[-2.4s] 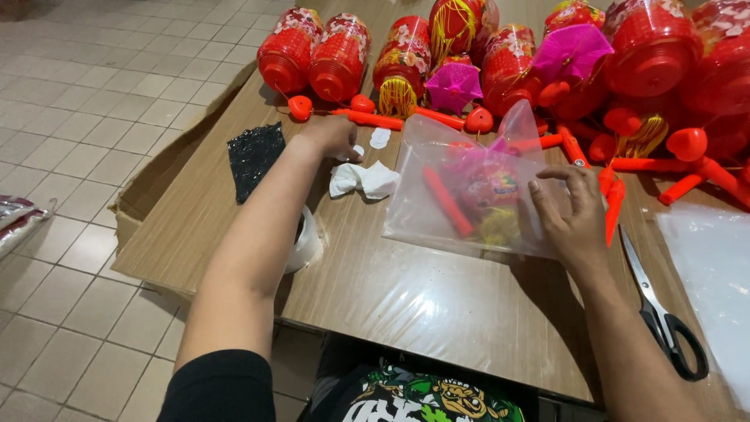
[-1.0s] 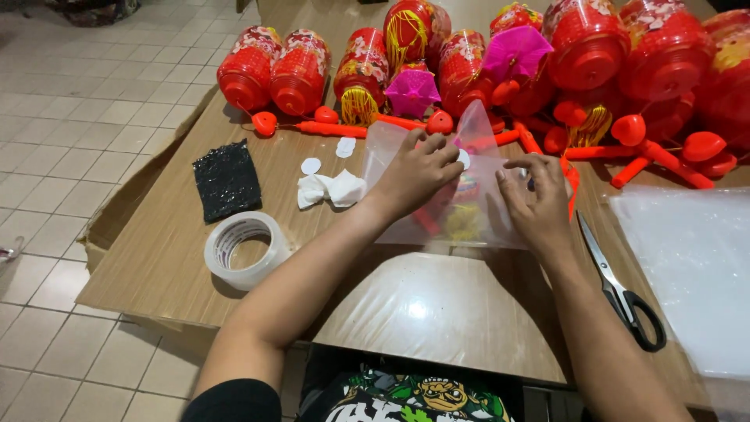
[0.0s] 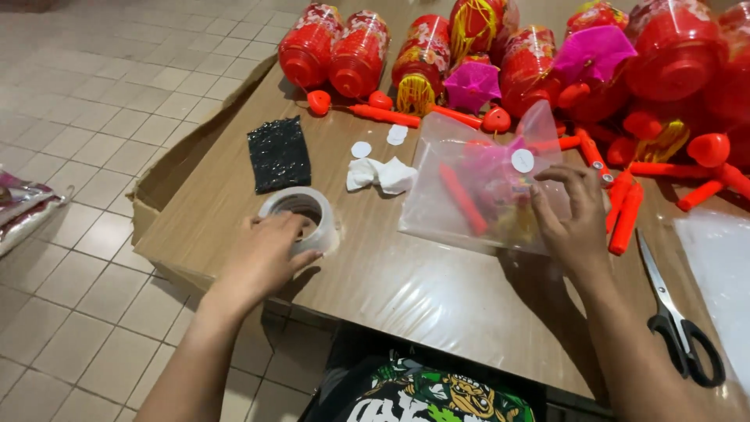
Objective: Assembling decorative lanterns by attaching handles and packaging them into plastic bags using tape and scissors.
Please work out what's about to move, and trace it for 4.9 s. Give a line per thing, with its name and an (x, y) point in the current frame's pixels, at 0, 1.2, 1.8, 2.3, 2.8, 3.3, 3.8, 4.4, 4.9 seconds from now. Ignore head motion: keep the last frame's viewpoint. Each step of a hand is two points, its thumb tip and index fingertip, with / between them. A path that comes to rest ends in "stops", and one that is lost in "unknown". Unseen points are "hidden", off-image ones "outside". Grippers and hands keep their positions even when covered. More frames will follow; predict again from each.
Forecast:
roll of clear tape: (298, 223) (379, 250) (380, 256) (377, 257) (372, 255) (372, 255) (370, 254) stops
left hand: (315, 254)/(308, 227) (395, 223)/(389, 214) (389, 191)/(387, 216) (360, 185)/(388, 232) (350, 190)/(393, 218) (330, 196)/(383, 183) (312, 194)/(394, 201) (310, 192)/(398, 207) (304, 187)/(386, 203)
right hand: (533, 188)/(540, 178) (398, 264)/(404, 240) (393, 273)/(401, 247) (394, 224)/(395, 216) (394, 221)/(391, 218) (392, 211)/(391, 212) (383, 215)/(399, 215) (372, 223)/(395, 204) (536, 262)/(541, 238)

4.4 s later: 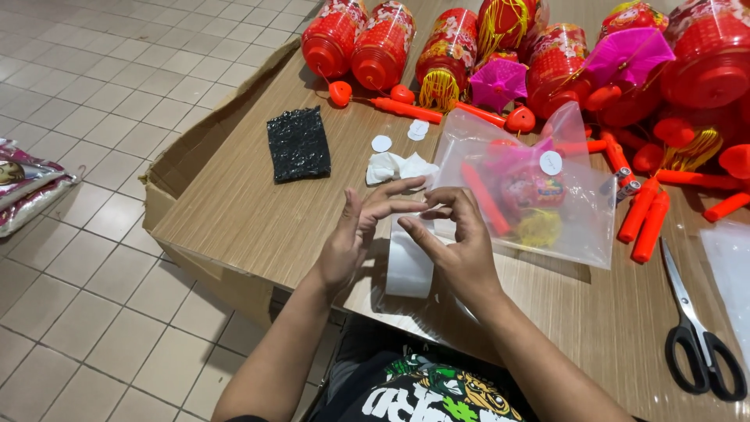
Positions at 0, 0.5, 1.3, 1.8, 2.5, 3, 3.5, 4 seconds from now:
black-handled scissors: (694, 325) (694, 325) (683, 323) (691, 322) (563, 277) (497, 222) stops
left hand: (348, 188)/(434, 207) (342, 183)/(422, 203) (353, 176)/(426, 197) (355, 170)/(430, 194) stops
right hand: (404, 221)/(427, 204) (571, 270)/(578, 245) (666, 365)/(673, 346) (689, 355)/(720, 352) (597, 324)/(603, 281) (511, 280)/(521, 226) (504, 260)/(520, 220) (525, 251)/(529, 220)

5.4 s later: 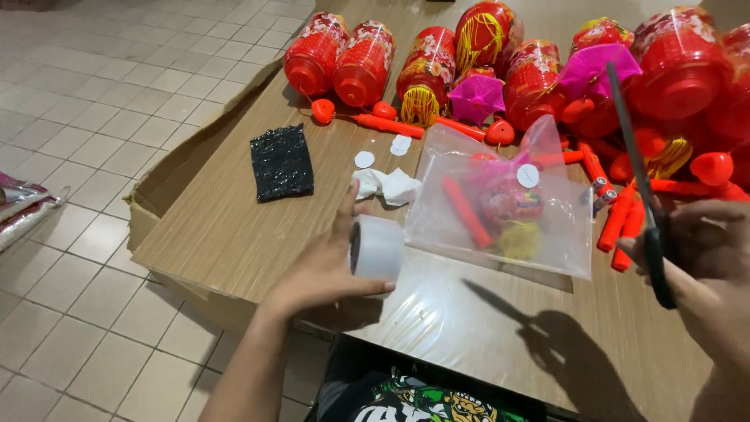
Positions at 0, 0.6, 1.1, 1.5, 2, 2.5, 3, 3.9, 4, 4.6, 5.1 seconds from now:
roll of clear tape: (376, 252) (323, 229) (315, 233) stops
black-handled scissors: (645, 199) (735, 314) (702, 309) outside stops
left hand: (389, 288)/(354, 179) (352, 250)/(340, 170) (398, 249)/(403, 167) (412, 227)/(491, 199) (474, 254)/(554, 242) (498, 237)/(513, 179) (495, 209)/(534, 155) (492, 210)/(530, 160) stops
right hand: (623, 250)/(675, 222) (698, 343)/(715, 333) (676, 341)/(694, 331) (680, 300)/(688, 297) (564, 252)/(559, 239) (614, 198)/(619, 191) (536, 182)/(546, 163) (526, 188)/(534, 168) (523, 188)/(534, 167) (522, 187)/(541, 162) (525, 188)/(531, 177)

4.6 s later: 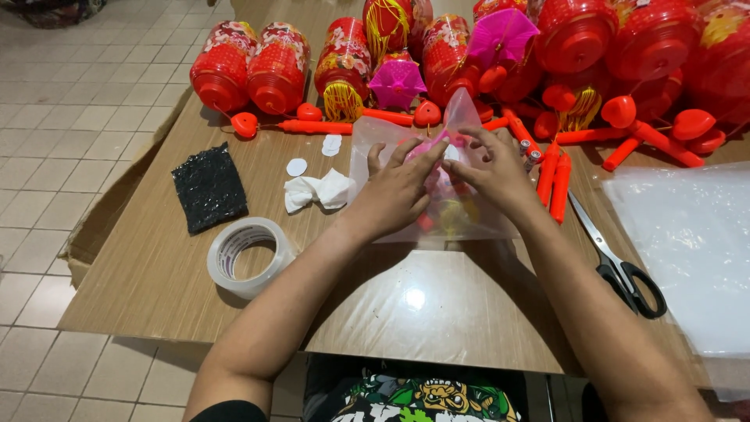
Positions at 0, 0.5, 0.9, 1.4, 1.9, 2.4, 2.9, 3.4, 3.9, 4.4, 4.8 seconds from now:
round white label: (451, 154) (451, 154) (451, 154) (451, 154) (448, 158) (473, 205) (474, 190) (469, 187) (489, 200) (489, 202) (481, 204)
plastic bag with small lantern inside: (442, 190) (442, 190) (442, 190) (442, 190) (431, 193) (445, 235) (432, 207) (430, 212) (450, 229) (454, 233) (448, 230)
left hand: (421, 194)/(445, 140) (419, 194)/(445, 140) (420, 194)/(443, 141) (389, 160)/(390, 106) (394, 187)/(366, 155) (378, 155)/(358, 153) (358, 132)/(346, 119) (351, 149)/(328, 138) (382, 212)/(352, 182) (363, 256)/(354, 235) (360, 262)/(344, 229)
right hand: (444, 166)/(459, 137) (446, 166)/(451, 155) (444, 166)/(457, 139) (483, 141)/(503, 110) (466, 179)/(472, 171) (505, 155)/(504, 171) (516, 140)/(512, 140) (520, 152)/(519, 151) (537, 252)/(553, 220) (540, 271)/(556, 247) (506, 265)/(495, 272)

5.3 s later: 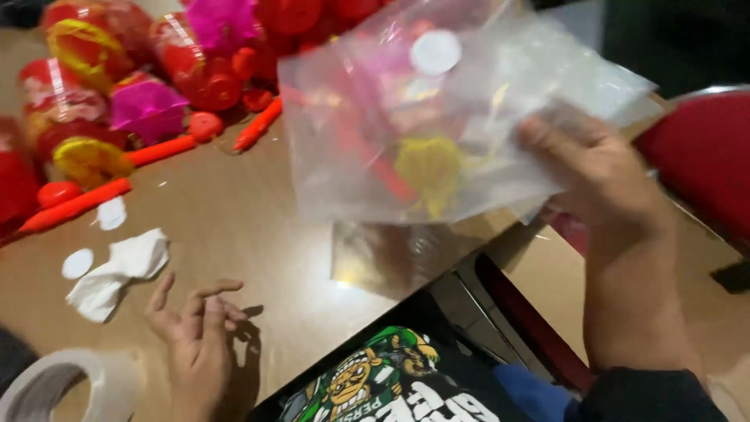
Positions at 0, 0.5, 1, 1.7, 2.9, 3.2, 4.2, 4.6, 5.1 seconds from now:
round white label: (436, 53) outside hidden hidden hidden hidden hidden hidden hidden
plastic bag with small lantern inside: (422, 117) outside (663, 250) (645, 251) hidden hidden hidden hidden hidden
empty clear plastic bag: hidden hidden hidden hidden (327, 149) (281, 191) (288, 296) (306, 277) (291, 247)
left hand: (215, 300)/(198, 276) (251, 302)/(220, 276) (271, 304)/(236, 272) (235, 243)/(207, 219) (156, 240)/(140, 219) (92, 251)/(135, 225) (268, 277)/(257, 239) (258, 245)/(242, 214) (240, 182)/(231, 167)
right hand: (531, 128)/(526, 132) outside (595, 256)/(596, 261) (431, 140)/(442, 124) (302, 97)/(310, 85) (279, 329)/(246, 345) (283, 411)/(283, 407) (263, 234)/(263, 196) (239, 179)/(241, 153)

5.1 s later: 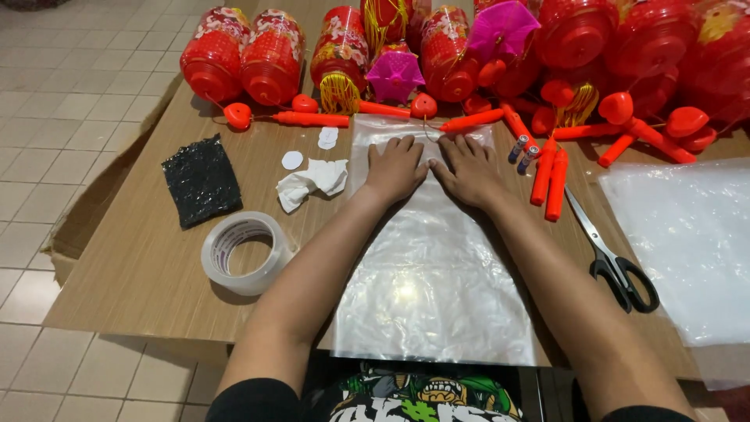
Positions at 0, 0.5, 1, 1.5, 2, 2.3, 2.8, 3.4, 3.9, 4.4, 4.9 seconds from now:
red lantern with pink umbrella top: (504, 36) (504, 36) (504, 36) (504, 36) (504, 36) (504, 36) (504, 36) (504, 36) (504, 36) (488, 30) outside
left hand: (423, 163)/(422, 147) (388, 140)/(374, 127) (468, 240)/(459, 207) (453, 347)/(475, 307) (424, 166)/(415, 144) (501, 270)/(509, 241) (509, 384)/(548, 352) (405, 225)/(418, 204) (414, 252)/(420, 239) (412, 262)/(421, 255) (412, 247)/(423, 234)
right hand: (430, 162)/(440, 141) (428, 155)/(439, 139) (437, 151)/(440, 138) (440, 151)/(441, 134) (449, 153)/(440, 140) (465, 152)/(442, 141) (457, 153)/(443, 147) (450, 159)/(451, 152) (454, 115)/(462, 105) (495, 15)/outside outside

